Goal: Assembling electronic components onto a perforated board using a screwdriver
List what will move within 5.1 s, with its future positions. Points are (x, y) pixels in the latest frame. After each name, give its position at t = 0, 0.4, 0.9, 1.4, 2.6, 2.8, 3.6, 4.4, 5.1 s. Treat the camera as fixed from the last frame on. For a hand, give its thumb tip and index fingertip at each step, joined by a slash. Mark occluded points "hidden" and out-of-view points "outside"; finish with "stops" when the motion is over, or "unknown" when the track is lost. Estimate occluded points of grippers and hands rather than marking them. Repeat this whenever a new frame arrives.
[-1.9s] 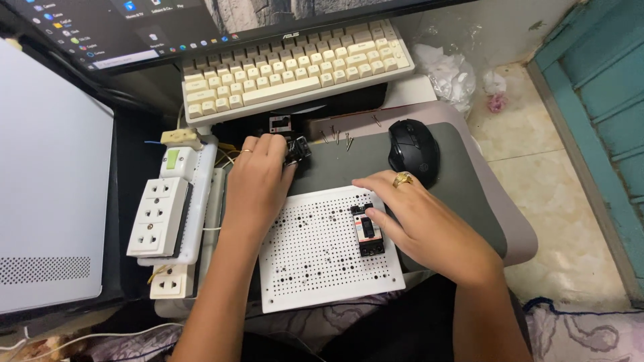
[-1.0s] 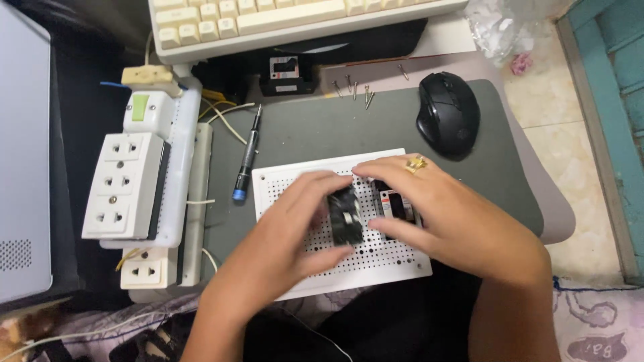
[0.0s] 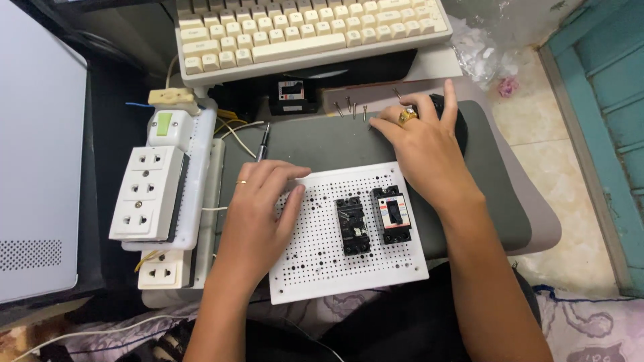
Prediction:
long metal screw: (375, 131) (380, 140) (380, 139) (395, 143) hidden hidden hidden hidden hidden
left hand: (300, 187)/(307, 175) (302, 188)/(312, 179) (304, 189)/(314, 182) (300, 191)/(314, 183) (334, 229)/(349, 218) (346, 234)/(347, 234) (362, 235)/(354, 234) (363, 242)/(354, 238) (351, 247)/(342, 238)
right hand: (392, 134)/(374, 121) (381, 140)/(384, 138) (385, 134)/(387, 136) (398, 148)/(395, 133) (357, 255)/(342, 193) (362, 265)/(337, 197) (357, 252)/(339, 197) (358, 250)/(337, 198) (362, 256)/(346, 205)

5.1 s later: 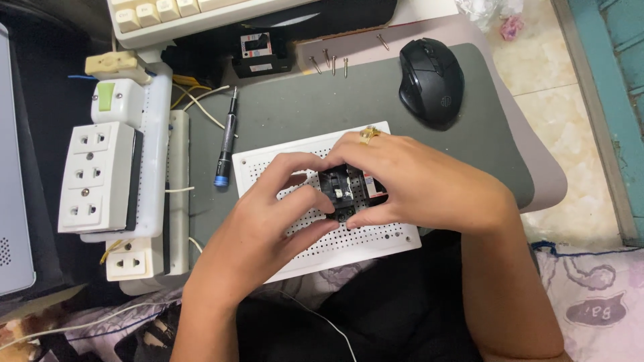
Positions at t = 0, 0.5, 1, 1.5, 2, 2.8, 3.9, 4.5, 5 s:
screwdriver with blue cap: (227, 140) (227, 140) (227, 140) (227, 140) (227, 140) (227, 140) (279, 144) (309, 89) (309, 94)
left hand: (333, 221)/(321, 213) (333, 221)/(323, 210) (333, 221)/(325, 210) (334, 226)/(326, 195) (337, 229)/(329, 182) (241, 158)/(243, 148) (270, 156)/(266, 155) (281, 154)/(287, 131) (277, 154)/(290, 138)
right hand: (349, 230)/(328, 174) (347, 231)/(328, 175) (347, 233)/(334, 177) (351, 235)/(330, 178) (353, 224)/(327, 173) (355, 227)/(327, 171) (365, 233)/(335, 163) (349, 155)/(343, 125) (358, 105)/(342, 119)

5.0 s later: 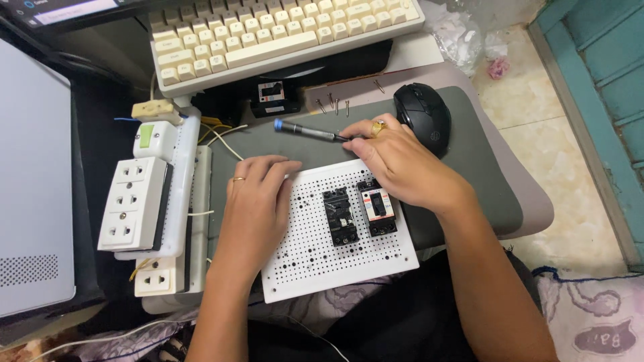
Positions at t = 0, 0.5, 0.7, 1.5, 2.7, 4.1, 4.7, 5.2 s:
screwdriver with blue cap: (316, 133) (312, 159) (306, 155) (310, 251) hidden hidden hidden hidden
left hand: (288, 183)/(300, 169) (288, 170)/(297, 153) (287, 168)/(291, 156) (325, 258)/(304, 237) (352, 237)/(365, 223) (358, 242)/(376, 227) (354, 246)/(374, 228) (352, 245)/(379, 231)
right hand: (357, 142)/(344, 153) (352, 147)/(334, 158) (355, 149)/(335, 147) (357, 232)/(323, 206) stops

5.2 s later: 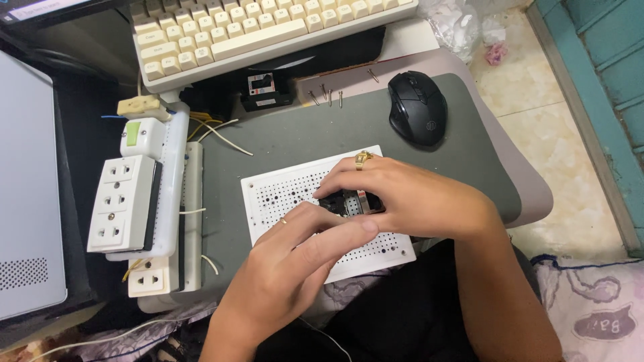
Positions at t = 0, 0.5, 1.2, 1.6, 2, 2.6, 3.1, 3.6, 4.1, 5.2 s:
black circuit breaker: (334, 205) (334, 206) (335, 212) (334, 208) (324, 220) (319, 215) (319, 202) (312, 202) stops
white perforated board: (327, 218) (327, 218) (327, 218) (324, 214) (327, 216) (324, 213) (327, 202) stops
screwdriver with blue cap: hidden hidden (293, 228) (260, 215) (266, 183) (238, 210) (228, 170) (225, 167) (233, 167) (242, 170)
left hand: (344, 240)/(370, 226) (336, 237)/(375, 230) (328, 286)/(306, 244) (274, 255)/(272, 224) (261, 222)/(285, 196) (260, 237)/(255, 202) (241, 200)/(254, 164) (237, 201)/(260, 172) (241, 203)/(268, 172) (246, 211)/(276, 178)
right hand: (349, 221)/(320, 203) (356, 217)/(320, 203) (359, 269)/(322, 165) (368, 248)/(356, 165) (364, 277)/(365, 242) (364, 185)/(358, 151) (379, 201)/(400, 185) (371, 122)/(353, 108) (342, 135)/(332, 110) (379, 129)/(350, 120)

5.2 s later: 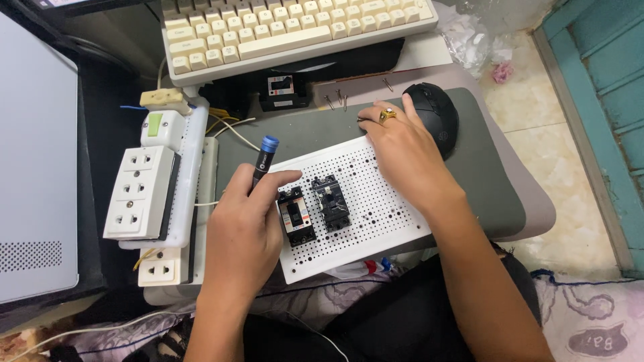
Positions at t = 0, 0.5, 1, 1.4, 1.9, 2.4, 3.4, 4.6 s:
screwdriver with blue cap: (262, 167) (229, 170) (275, 198) (307, 200) (323, 208) (324, 208) (308, 212) hidden
long metal screw: hidden (347, 147) (328, 215) hidden hidden hidden hidden hidden
left hand: (262, 208)/(293, 177) (250, 193)/(269, 161) (321, 218)/(322, 202) (331, 222)/(326, 215) (337, 220)/(325, 225) (334, 228)/(331, 221) (322, 222)/(291, 192) (345, 217)/(345, 203)
right hand: (391, 136)/(364, 126) (346, 156)/(348, 158) (327, 217)/(352, 198) (353, 232)/(320, 175) (354, 228)/(326, 181) (353, 232)/(326, 181) (352, 235)/(331, 186) (348, 230)/(332, 189)

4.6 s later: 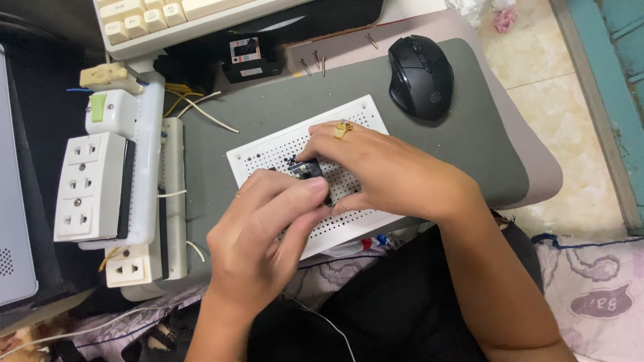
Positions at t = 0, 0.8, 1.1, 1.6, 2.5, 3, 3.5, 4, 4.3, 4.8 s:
screwdriver with blue cap: hidden hidden hidden hidden hidden hidden hidden hidden (215, 175) (218, 144)
left hand: (320, 203)/(313, 188) (324, 202)/(317, 187) (332, 211)/(318, 191) (323, 202)/(309, 186) (318, 203)/(316, 186) (327, 202)/(308, 185) (326, 205)/(314, 188) (328, 218)/(342, 202) (236, 188)/(154, 145) (207, 182)/(212, 126)
right hand: (331, 213)/(309, 169) (324, 215)/(309, 168) (334, 214)/(307, 167) (331, 214)/(309, 166) (322, 219)/(295, 162) (318, 218)/(297, 163) (324, 220)/(296, 162) (328, 206)/(298, 161) (360, 240)/(320, 144) (359, 260)/(382, 240)

